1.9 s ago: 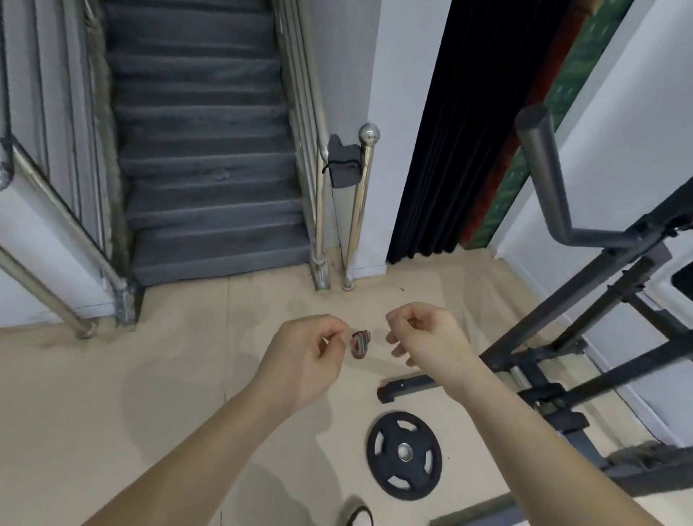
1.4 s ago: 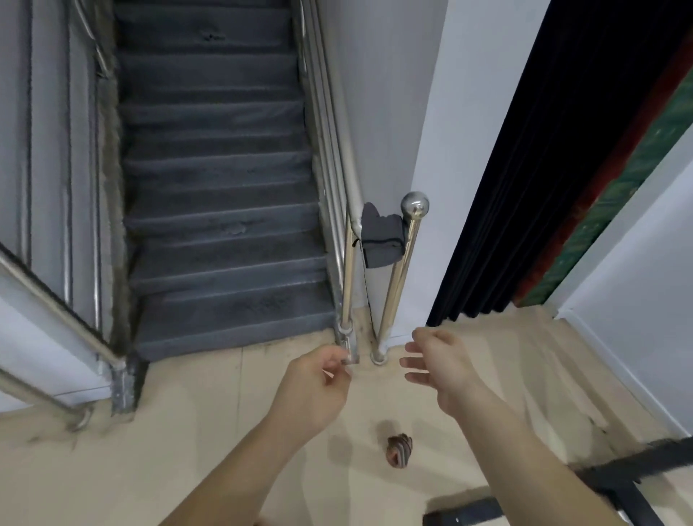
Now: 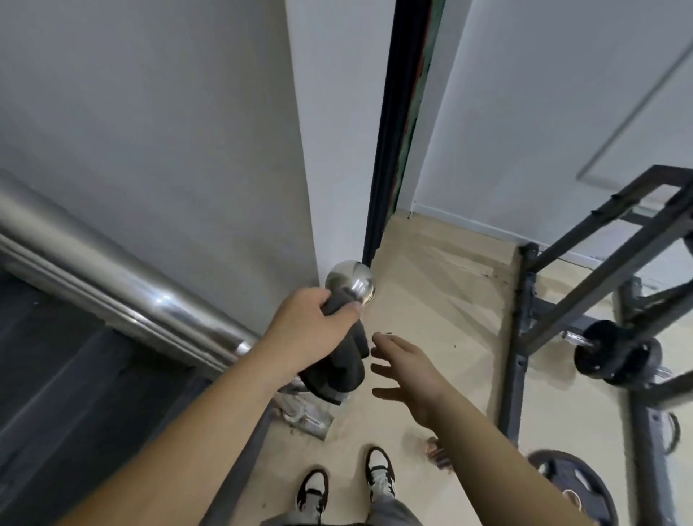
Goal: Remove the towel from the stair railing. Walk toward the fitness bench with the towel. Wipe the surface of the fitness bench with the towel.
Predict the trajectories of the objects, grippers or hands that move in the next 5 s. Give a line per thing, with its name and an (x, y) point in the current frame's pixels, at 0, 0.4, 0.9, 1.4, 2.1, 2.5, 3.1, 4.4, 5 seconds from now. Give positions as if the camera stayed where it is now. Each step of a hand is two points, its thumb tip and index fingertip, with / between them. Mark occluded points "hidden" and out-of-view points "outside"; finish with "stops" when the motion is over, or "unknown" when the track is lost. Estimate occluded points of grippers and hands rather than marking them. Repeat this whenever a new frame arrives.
dark gray folded towel: (339, 349) (583, 486) outside hidden hidden outside outside outside outside
left hand: (361, 303)/(351, 321) outside unknown
right hand: (373, 332)/(363, 340) (678, 500)/(571, 485) unknown

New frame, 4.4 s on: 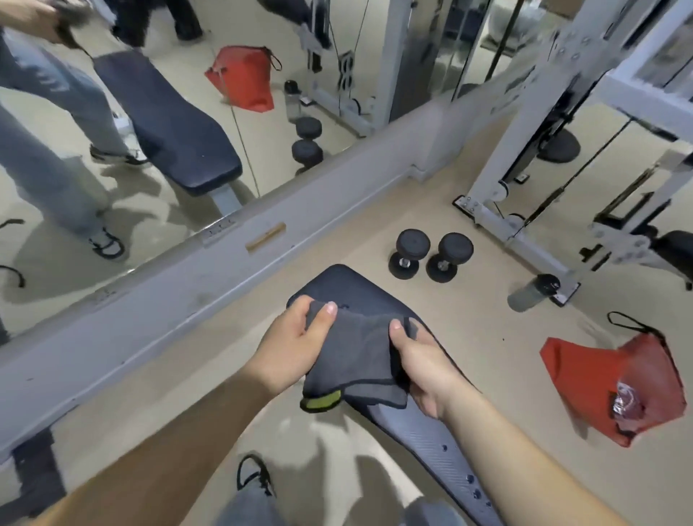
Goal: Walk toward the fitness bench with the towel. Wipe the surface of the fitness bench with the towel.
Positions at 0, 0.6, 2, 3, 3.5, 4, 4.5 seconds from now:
dark gray folded towel: (356, 355) (355, 356) (361, 301) (330, 282) (345, 294) (340, 339) (396, 326)
left hand: (333, 301)/(314, 327) (334, 343)/(328, 356) (321, 350)/(315, 336) (316, 351)/(295, 320) (316, 351)/(297, 321) (319, 354)/(304, 328) (335, 370)/(329, 346)
right hand: (391, 319)/(379, 321) (360, 331)/(366, 318) (340, 307)/(355, 288) (311, 290)/(321, 272) (332, 306)/(337, 286) (328, 355)/(330, 332) (376, 330)/(388, 313)

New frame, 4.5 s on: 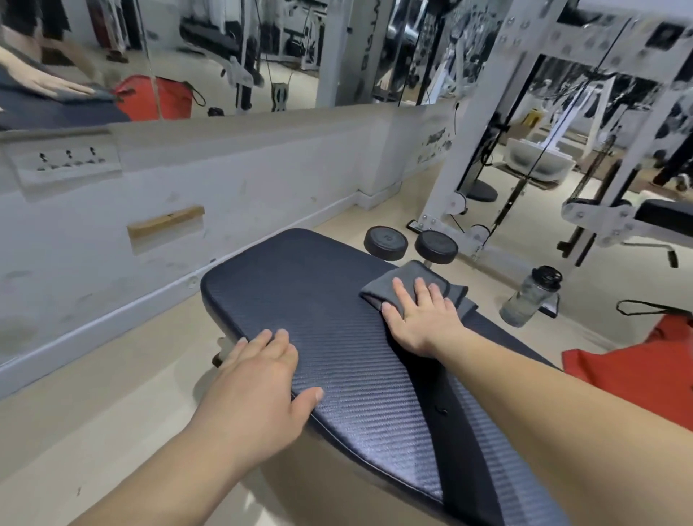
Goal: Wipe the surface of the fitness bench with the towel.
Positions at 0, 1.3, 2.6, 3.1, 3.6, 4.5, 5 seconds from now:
dark gray folded towel: (417, 294) (451, 359) (459, 422) (503, 364) (526, 452) (520, 397) (539, 457)
left hand: (324, 379)/(299, 335) (378, 430)/(354, 421) (373, 414)/(357, 428) (403, 434)/(386, 441) (430, 438)/(416, 442) (436, 444)/(423, 444) (455, 468)/(454, 421)
right hand: (384, 305)/(395, 280) (428, 387)/(424, 342) (430, 470)/(424, 403) (479, 372)/(480, 338) (503, 493)/(488, 422) (492, 419)/(489, 370) (515, 502)/(500, 428)

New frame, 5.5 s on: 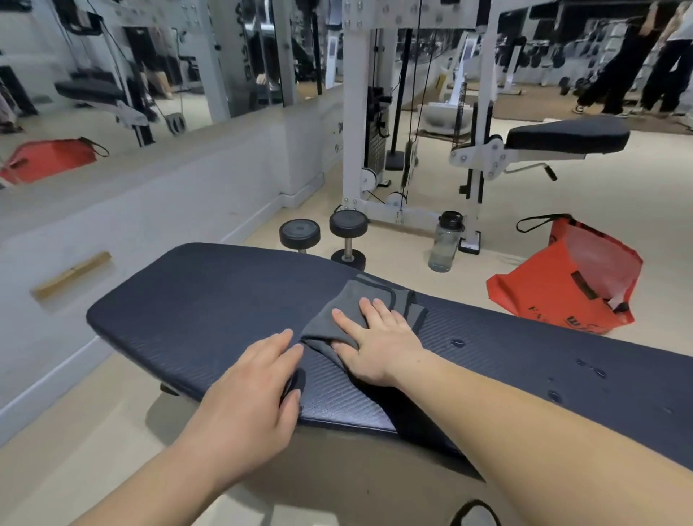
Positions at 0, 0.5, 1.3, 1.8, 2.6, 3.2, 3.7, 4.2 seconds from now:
dark gray folded towel: (363, 318) (381, 358) (382, 335) (450, 331) (398, 340) (441, 394) (450, 371) (484, 349)
left hand: (296, 394)/(301, 348) (365, 418)/(374, 357) (398, 353)/(383, 309) (469, 351)/(463, 309) (420, 363)/(402, 322) (456, 426)/(440, 366) (469, 393)/(446, 343) (509, 370)/(481, 327)
right hand: (335, 339)/(336, 306) (363, 425)/(345, 380) (527, 360)/(511, 361) (569, 347)/(530, 322) (505, 345)/(495, 326) (494, 349)/(481, 321) (599, 344)/(579, 336) (669, 378)/(621, 355)

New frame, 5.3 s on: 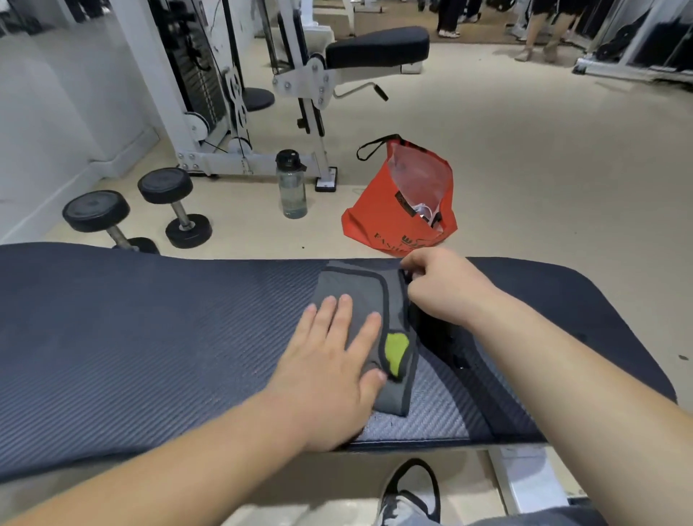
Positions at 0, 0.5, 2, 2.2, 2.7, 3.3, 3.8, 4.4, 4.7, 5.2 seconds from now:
dark gray folded towel: (361, 332) (369, 356) (291, 344) (337, 297) (370, 364) (444, 305) (480, 304) (587, 331) (542, 371) (571, 370)
left hand: (378, 360)/(373, 302) (370, 395)/(376, 331) (191, 322)/(220, 298) (228, 324)/(258, 302) (293, 326)/(322, 316) (337, 326)/(356, 316) (377, 321)/(397, 313) (426, 346)/(443, 331) (446, 364)/(461, 351) (453, 364)/(468, 352)
right hand: (421, 284)/(396, 268) (420, 280)/(405, 275) (238, 402)/(249, 325) (289, 325)/(308, 270) (334, 387)/(345, 328) (401, 316)/(424, 274) (442, 310)/(456, 272) (542, 320)/(571, 297) (504, 371)/(520, 325) (511, 365)/(542, 328)

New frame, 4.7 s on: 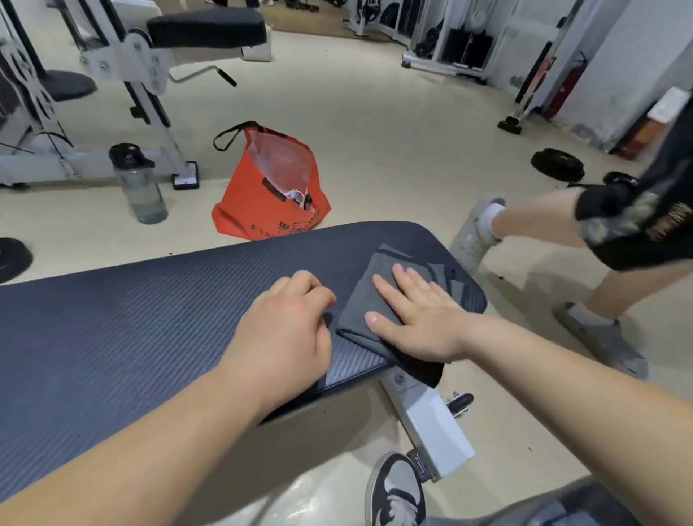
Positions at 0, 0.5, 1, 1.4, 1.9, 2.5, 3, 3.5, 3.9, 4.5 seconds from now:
dark gray folded towel: (398, 306) (417, 298) (436, 271) (372, 257) (265, 252) (258, 272) (212, 349) (214, 333) (264, 336) (348, 267)
left hand: (318, 320)/(330, 306) (324, 318)/(337, 305) (321, 312)/(335, 298) (286, 291)/(300, 281) (126, 310)/(149, 291) (129, 317)/(151, 295) (138, 322)/(163, 300) (131, 281)/(169, 292) (247, 319)/(232, 265) (387, 270)/(375, 240)
right hand: (370, 314)/(379, 274) (375, 307)/(394, 272) (393, 275)/(426, 249) (324, 281)/(350, 240) (203, 269)/(241, 230) (214, 311)/(231, 257) (223, 447)/(186, 359) (231, 299)/(206, 302) (334, 246)/(328, 234) (460, 244)/(455, 261)

